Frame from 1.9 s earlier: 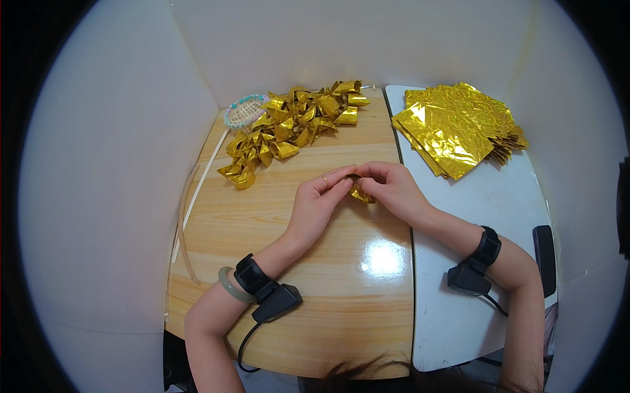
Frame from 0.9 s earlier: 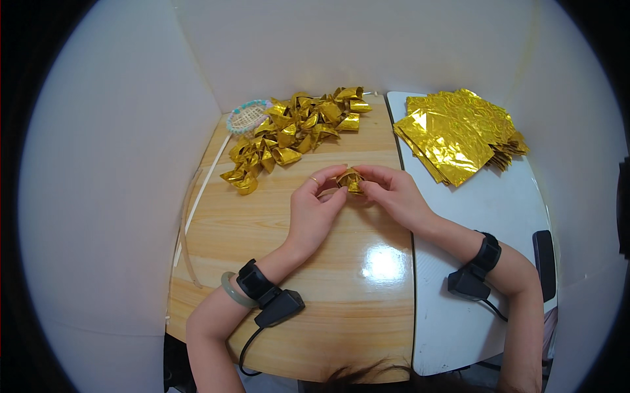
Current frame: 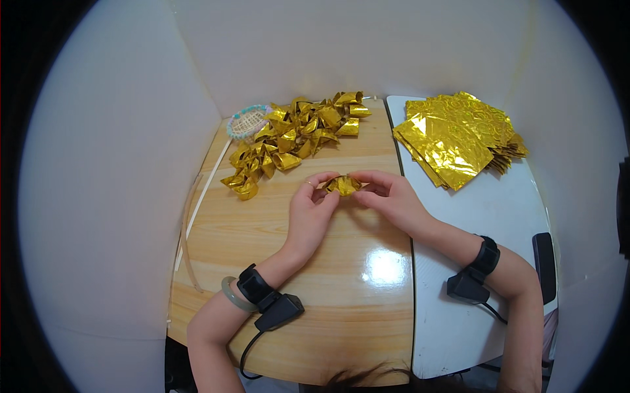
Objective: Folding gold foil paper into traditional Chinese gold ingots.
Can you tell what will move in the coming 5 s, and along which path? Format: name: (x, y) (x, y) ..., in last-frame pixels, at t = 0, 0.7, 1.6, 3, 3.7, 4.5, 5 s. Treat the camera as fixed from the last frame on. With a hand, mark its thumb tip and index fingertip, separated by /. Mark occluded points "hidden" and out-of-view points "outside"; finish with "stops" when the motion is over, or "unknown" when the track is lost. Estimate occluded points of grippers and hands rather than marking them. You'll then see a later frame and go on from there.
folded gold foil ingot: (343, 185) (341, 193) (351, 191) (353, 185) (329, 116) (323, 112) (323, 112)
left hand: (335, 191)/(334, 174) (333, 197)/(337, 179) (346, 203)/(348, 174) (342, 194)/(348, 188) (324, 184)/(329, 176) (324, 163)/(331, 161) (323, 160)/(330, 158)
right hand: (357, 193)/(351, 173) (351, 203)/(345, 184) (360, 194)/(351, 179) (356, 195)/(356, 174) (319, 119)/(333, 97) (414, 158)/(423, 135) (435, 123)/(427, 106)

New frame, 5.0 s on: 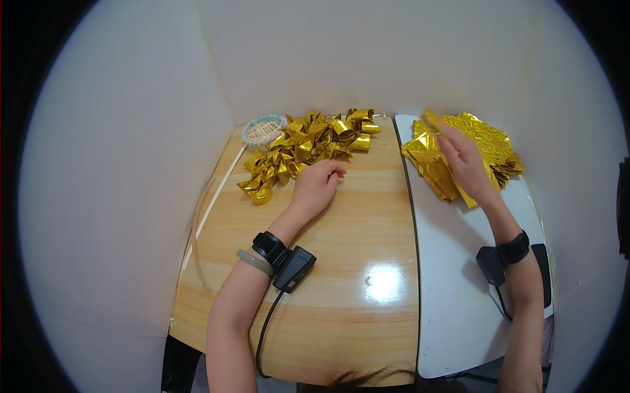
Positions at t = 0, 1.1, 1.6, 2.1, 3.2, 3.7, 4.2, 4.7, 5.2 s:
gold foil paper sheet: (449, 157) (367, 188) (355, 196) (359, 178) (359, 182) (361, 197) stops
gold foil paper sheet: (458, 172) (468, 181) stops
left hand: (334, 173)/(339, 171) (279, 149)/(303, 150) (299, 155)/(314, 158) (317, 159)/(325, 163) (350, 205)/(355, 181) (352, 208)/(358, 185) (357, 217)/(359, 184) (353, 216)/(355, 201) (354, 217)/(354, 205)
right hand: (438, 141)/(432, 125) (404, 171)/(400, 160) (399, 206)/(381, 189) (396, 182)/(394, 150) (375, 221)/(384, 177) (372, 232)/(370, 186) (371, 231)/(370, 186) (375, 215)/(372, 192) (382, 214)/(375, 201)

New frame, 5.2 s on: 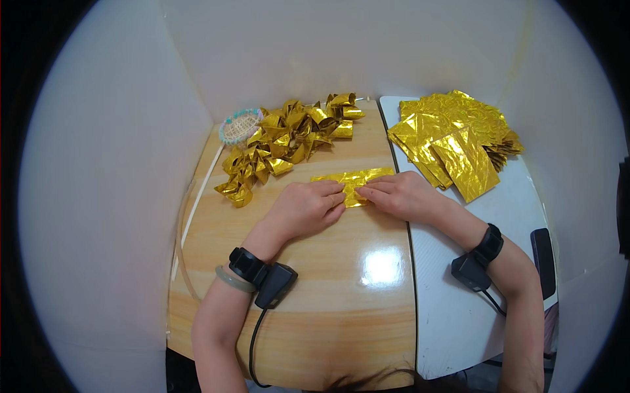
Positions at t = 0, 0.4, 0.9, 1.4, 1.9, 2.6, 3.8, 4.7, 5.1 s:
gold foil paper sheet: (351, 188) (352, 183) (352, 179) (348, 183) (340, 151) (347, 194) (348, 145) (330, 161) (331, 164)
left hand: (342, 210)/(342, 197) (344, 210)/(341, 199) (342, 201)/(343, 183) (316, 162)/(317, 162) (333, 174)/(335, 162) (332, 202)/(343, 175) (329, 174)/(329, 157) (331, 181)/(336, 173) (331, 185)/(335, 169)
right hand: (373, 205)/(364, 192) (375, 205)/(366, 188) (368, 197)/(371, 180) (377, 164)/(371, 157) (375, 169)/(368, 141) (382, 184)/(364, 169) (379, 166)/(374, 143) (374, 201)/(362, 189) (382, 187)/(362, 176)

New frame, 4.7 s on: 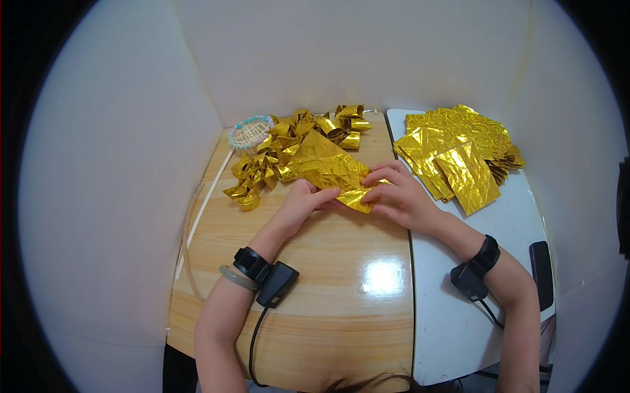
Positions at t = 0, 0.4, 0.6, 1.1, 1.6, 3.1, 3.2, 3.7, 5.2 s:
gold foil paper sheet: (337, 171) (338, 173) (346, 175) (359, 195) (365, 183) (371, 187) (370, 187) (368, 197) (355, 200)
left hand: (337, 190)/(342, 182) (337, 194)/(341, 179) (332, 180)/(334, 163) (346, 201)/(345, 172) (343, 209)/(344, 171) (346, 217)/(340, 211) (347, 218)/(338, 212) (346, 214)/(345, 201) (340, 208)/(348, 195)
right hand: (378, 211)/(367, 198) (386, 197)/(367, 186) (389, 218)/(366, 215) (381, 203)/(370, 189) (380, 196)/(369, 173) (372, 204)/(382, 199) (371, 206)/(378, 197) (375, 205)/(367, 189) (380, 204)/(364, 189)

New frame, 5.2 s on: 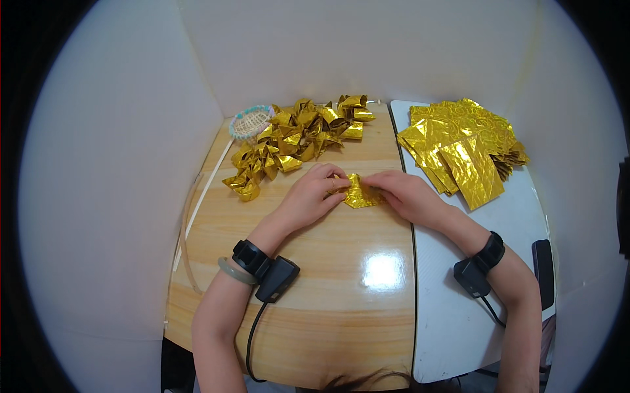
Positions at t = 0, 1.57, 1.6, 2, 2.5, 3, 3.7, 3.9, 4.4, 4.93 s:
gold foil paper sheet: (358, 192) (356, 189) (355, 188) (362, 196) (363, 198) (359, 210) (353, 205) (351, 204) (355, 187) (360, 195)
left hand: (343, 199)/(351, 186) (336, 194)/(335, 180) (333, 192)/(333, 180) (336, 206)/(339, 199) (345, 210)/(347, 196) (342, 215)/(351, 208) (346, 202)/(349, 200) (336, 209)/(349, 197) (343, 191)/(342, 177) (331, 211)/(342, 208)
right hand: (383, 197)/(367, 180) (381, 196)/(377, 184) (383, 194)/(378, 183) (396, 188)/(387, 191) (395, 185)/(384, 186) (387, 204)/(377, 197) (374, 207)/(377, 198) (377, 197)/(377, 194) (380, 188)/(382, 184) (388, 196)/(377, 191)

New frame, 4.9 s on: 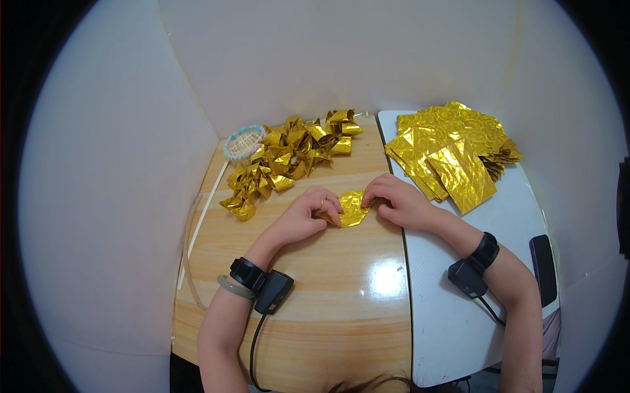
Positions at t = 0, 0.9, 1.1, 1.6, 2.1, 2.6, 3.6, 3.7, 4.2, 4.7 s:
gold foil paper sheet: (351, 208) (355, 205) (354, 211) (345, 227) (351, 218) (353, 218) (349, 209) stops
left hand: (324, 226)/(334, 223) (324, 207)/(326, 189) (332, 214)/(334, 210) (340, 246)/(350, 214) (339, 245)/(339, 211) (338, 245)/(335, 220) (338, 207)/(335, 203) (337, 213)/(336, 206) (335, 215)/(345, 209) (334, 216)/(347, 209)
right hand: (379, 208)/(368, 203) (377, 210)/(362, 182) (375, 222)/(355, 194) (376, 227)/(359, 214) (364, 232)/(362, 205) (372, 233)/(372, 211) (369, 210)/(364, 195) (369, 213)/(364, 198) (367, 211)/(370, 200) (366, 209)/(370, 200)

